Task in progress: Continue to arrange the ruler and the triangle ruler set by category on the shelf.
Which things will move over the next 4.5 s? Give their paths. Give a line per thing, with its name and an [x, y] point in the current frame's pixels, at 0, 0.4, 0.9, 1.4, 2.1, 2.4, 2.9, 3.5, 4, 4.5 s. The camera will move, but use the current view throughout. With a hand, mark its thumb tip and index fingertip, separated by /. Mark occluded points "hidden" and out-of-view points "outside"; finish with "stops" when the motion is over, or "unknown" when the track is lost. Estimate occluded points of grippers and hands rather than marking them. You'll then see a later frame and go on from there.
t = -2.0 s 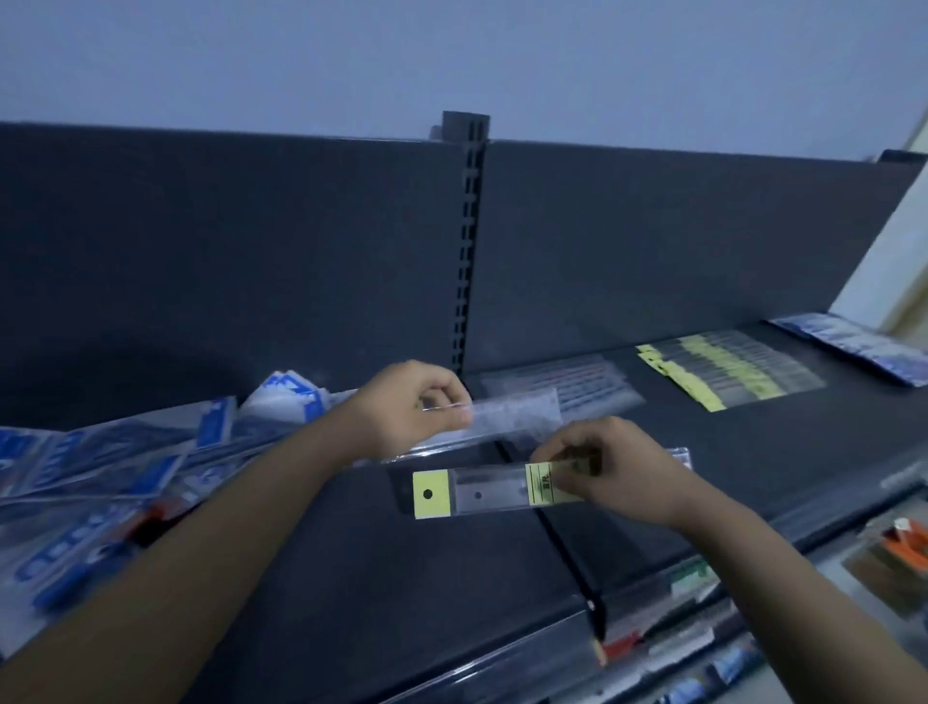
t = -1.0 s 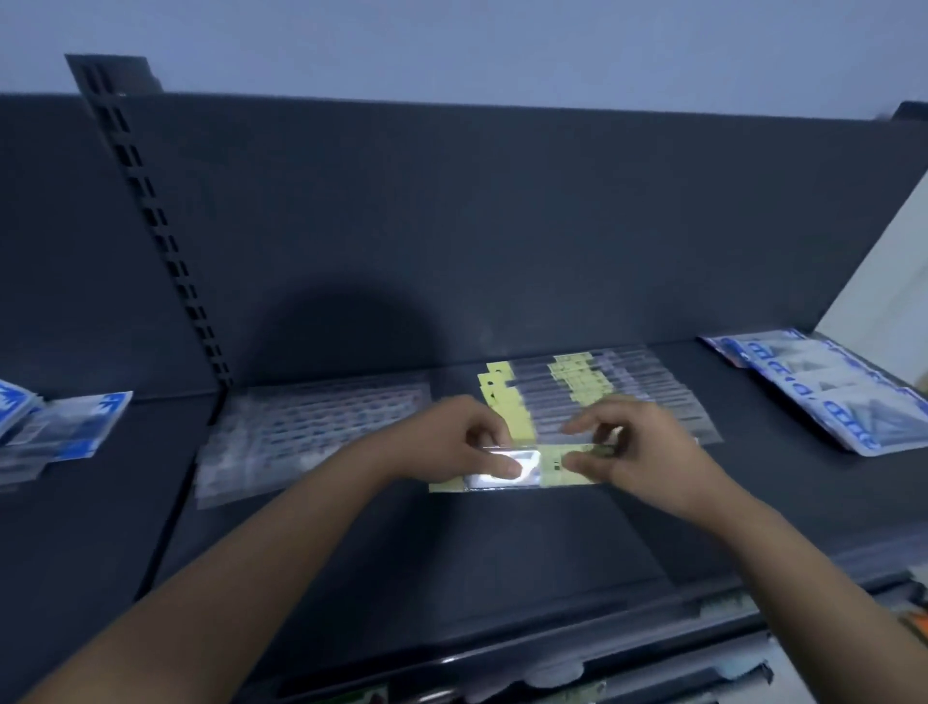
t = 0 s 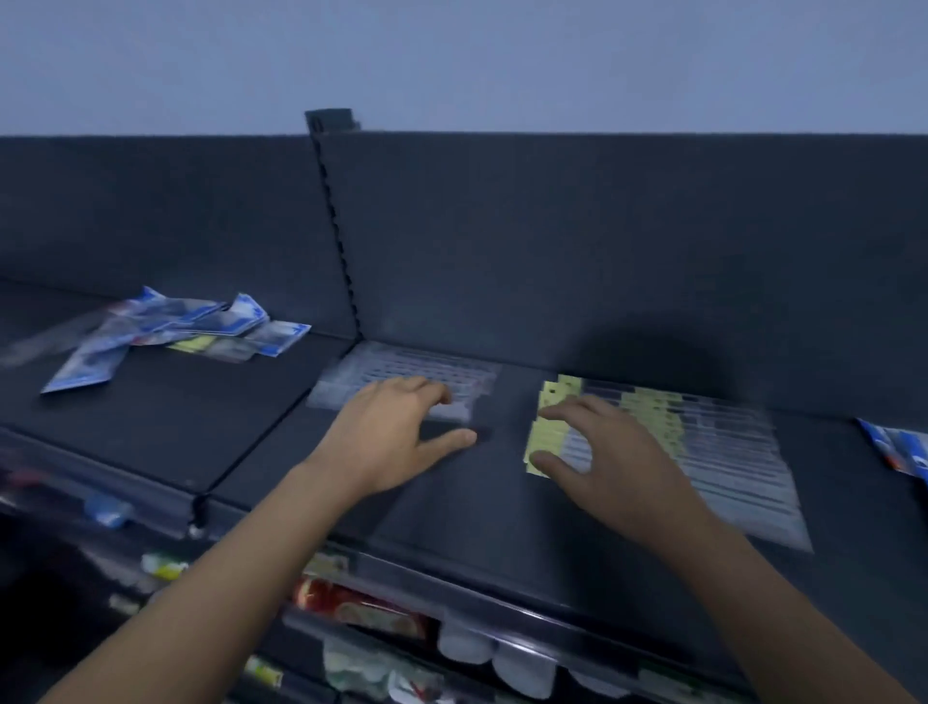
clear ruler in plastic sleeve: hidden hidden hidden hidden [121, 307] [132, 308] [143, 306] [191, 325] [341, 400] [380, 395]
blue triangle ruler set pack: hidden [220, 326] [220, 326] [211, 337] [184, 347] [163, 350] [158, 363] [164, 394] [306, 477] [372, 455]
left hand: [475, 432]/[453, 399] [139, 421]/[138, 383] [115, 358]/[119, 331] [149, 329]/[153, 309] [125, 315]/[114, 310] [140, 301]/[141, 292] [151, 300]/[154, 294] [195, 317]/[190, 322] [343, 394]/[344, 400] [404, 377]/[405, 379]
right hand: [530, 453]/[534, 410] [182, 423]/[207, 385] [181, 332]/[203, 326] [199, 344]/[218, 325] [177, 349]/[185, 335] [158, 350]/[161, 343] [154, 360]/[172, 354] [170, 400]/[176, 389] [332, 479]/[324, 469] [394, 461]/[397, 445]

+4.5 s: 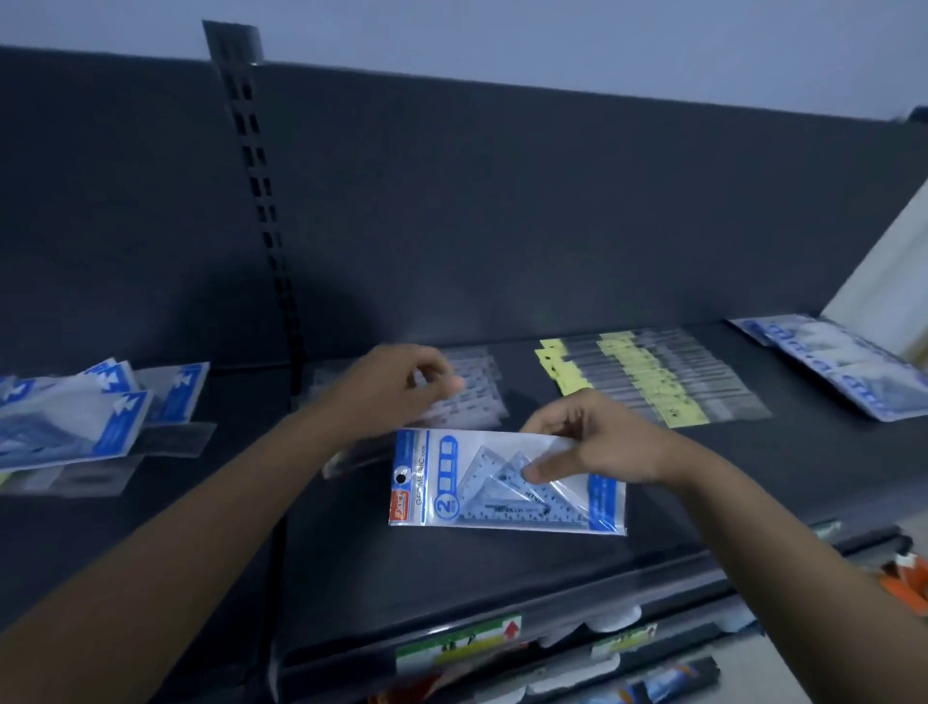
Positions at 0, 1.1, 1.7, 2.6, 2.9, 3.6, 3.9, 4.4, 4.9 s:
blue triangle ruler set pack: [508, 482] [895, 403] [905, 401] stops
left hand: [464, 384]/[453, 386] [905, 391]/[868, 374] [917, 387]/[828, 342] outside outside outside outside outside outside
right hand: [524, 478]/[516, 460] outside/[921, 355] [899, 385]/[859, 337] outside/[47, 619] outside outside outside outside outside/[50, 540]

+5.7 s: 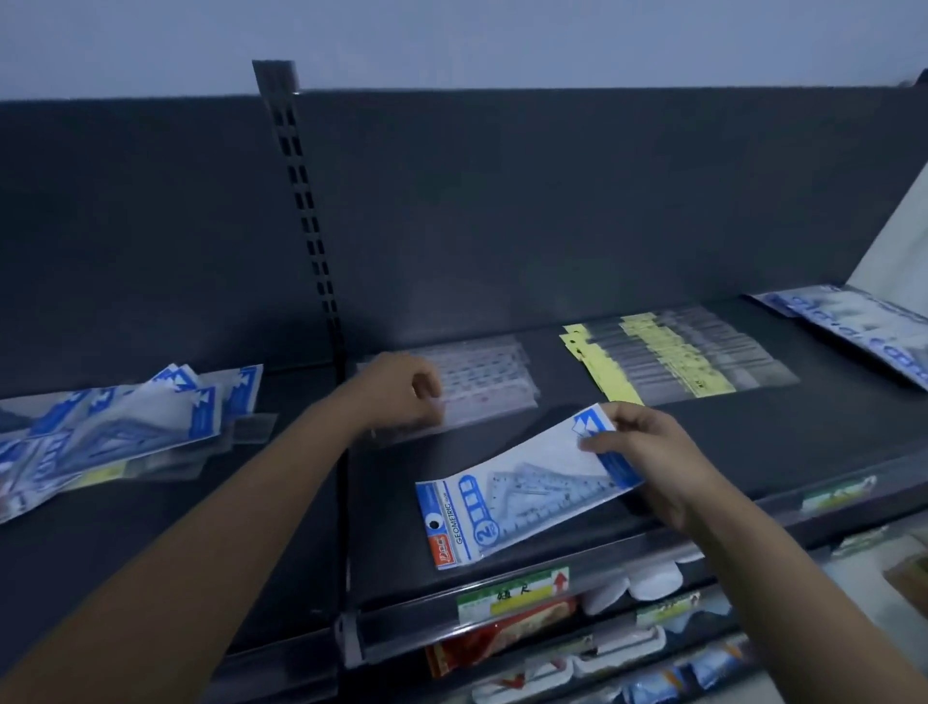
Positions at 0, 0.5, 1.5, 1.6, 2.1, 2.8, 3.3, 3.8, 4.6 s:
blue triangle ruler set pack: [528, 488] [670, 398] outside stops
blue triangle ruler set pack: [126, 431] [126, 431] [126, 431] [126, 431] [126, 431] [126, 431] [138, 431] [98, 427] [387, 360]
ruler in yellow-label sleeve: [119, 472] [119, 472] [119, 472] [119, 472] [119, 472] [119, 472] [119, 472] [107, 475] [443, 443]
left hand: [441, 414]/[438, 400] [658, 389]/[644, 382] outside/[906, 335] outside/[893, 330] [774, 435]/[649, 416] [91, 616]/outside [129, 460]/[116, 400] [100, 428]/[88, 406] [397, 335]/[403, 330]
right hand: [578, 444]/[574, 431] [726, 366]/[739, 358] outside outside [793, 419]/[735, 358] [225, 543]/[224, 475] [185, 453]/[226, 421] [173, 484]/[214, 454] [536, 412]/[527, 398]

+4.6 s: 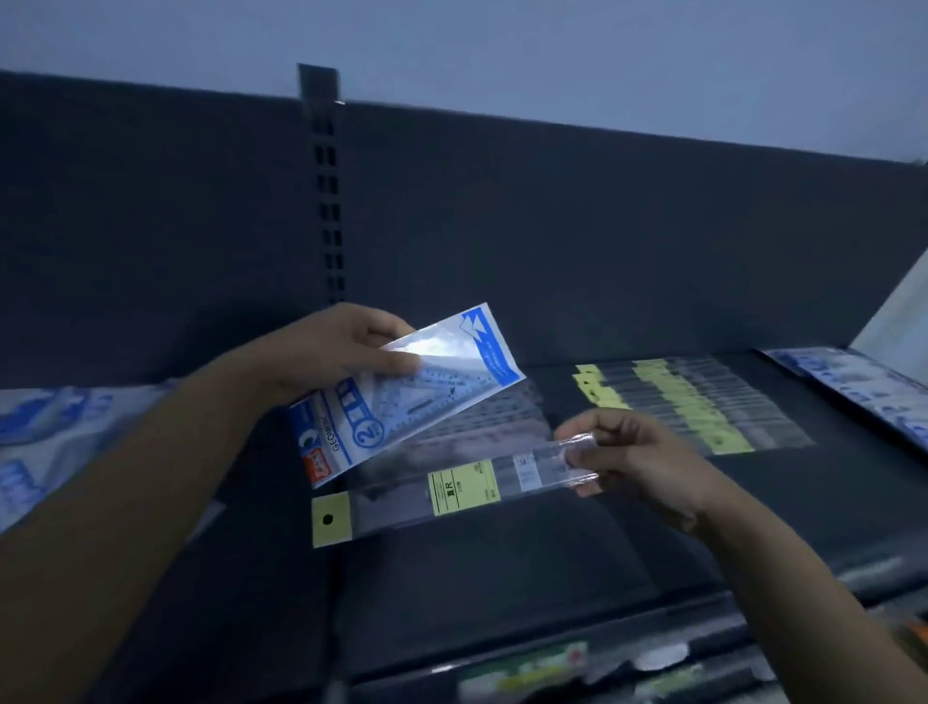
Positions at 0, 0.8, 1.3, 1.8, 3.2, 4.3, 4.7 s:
blue triangle ruler set pack: [409, 392] [697, 374] outside outside hidden hidden hidden
ruler in yellow-label sleeve: [461, 488] [723, 440] [710, 452] [710, 452] hidden hidden hidden
blue triangle ruler set pack: hidden hidden hidden hidden [113, 465] [68, 404] [75, 399]
left hand: [424, 367]/[429, 361] [694, 361]/[698, 360] outside outside [103, 551]/outside [64, 383]/[54, 384] [75, 376]/[75, 374]
right hand: [564, 461]/[556, 446] [798, 430]/[804, 426] outside outside [239, 513]/[243, 453] [131, 503]/[181, 494] [150, 486]/[173, 485]

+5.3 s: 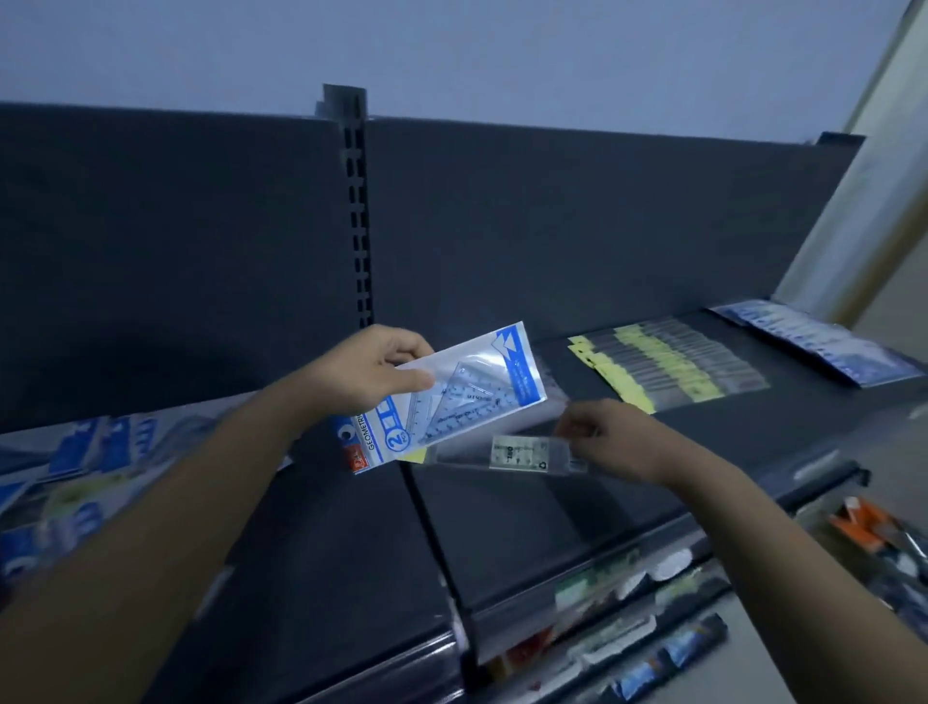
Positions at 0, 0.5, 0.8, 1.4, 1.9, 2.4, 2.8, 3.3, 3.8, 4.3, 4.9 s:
blue triangle ruler set pack: [442, 399] [657, 364] [701, 347] [706, 323] [800, 353] [877, 372] stops
ruler in yellow-label sleeve: [508, 453] [730, 419] [740, 382] [729, 386] [734, 388] [739, 390] [739, 390] hidden hidden hidden hidden
blue triangle ruler set pack: hidden hidden hidden hidden hidden hidden hidden [168, 495] [168, 495] [168, 495] [139, 489]
ruler in yellow-label sleeve: [146, 567] [146, 567] [146, 567] [146, 567] [146, 567] [146, 567] [146, 567] [146, 567] [146, 567] [146, 567] [114, 560]
left hand: [431, 378]/[438, 380] [659, 347]/[652, 350] [696, 332]/[696, 333] [701, 312]/[693, 314] [789, 342]/[787, 337] [860, 364]/[842, 341] [881, 368]/[848, 348] [773, 367]/[709, 355] [408, 548]/[279, 549] [70, 572]/[0, 548] [133, 517]/[118, 479]
right hand: [569, 443]/[557, 446] [748, 446]/[733, 421] [768, 408]/[752, 404] [733, 376]/[706, 362] [816, 344]/[806, 316] [888, 358]/[876, 343] [886, 360]/[868, 341] [769, 352]/[744, 334] [494, 459]/[453, 428] [172, 512]/[157, 473] [93, 584]/[151, 516]

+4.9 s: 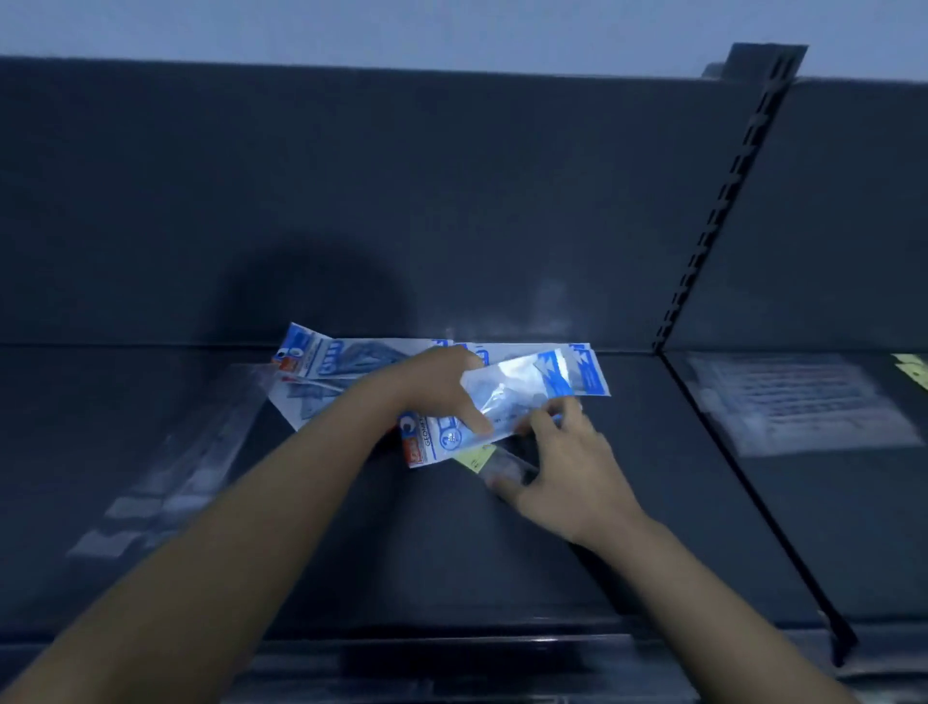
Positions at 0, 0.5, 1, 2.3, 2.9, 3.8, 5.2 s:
blue triangle ruler set pack: [489, 406] [522, 336] [890, 358] outside outside hidden hidden
ruler in yellow-label sleeve: [478, 457] [537, 451] [917, 469] hidden outside hidden hidden
left hand: [490, 428]/[473, 394] [515, 330]/[530, 325] [898, 341]/[894, 343] outside outside outside [401, 373]/[400, 327]
right hand: [485, 472]/[513, 431] [591, 465]/[582, 450] outside outside outside outside [474, 420]/[477, 398]

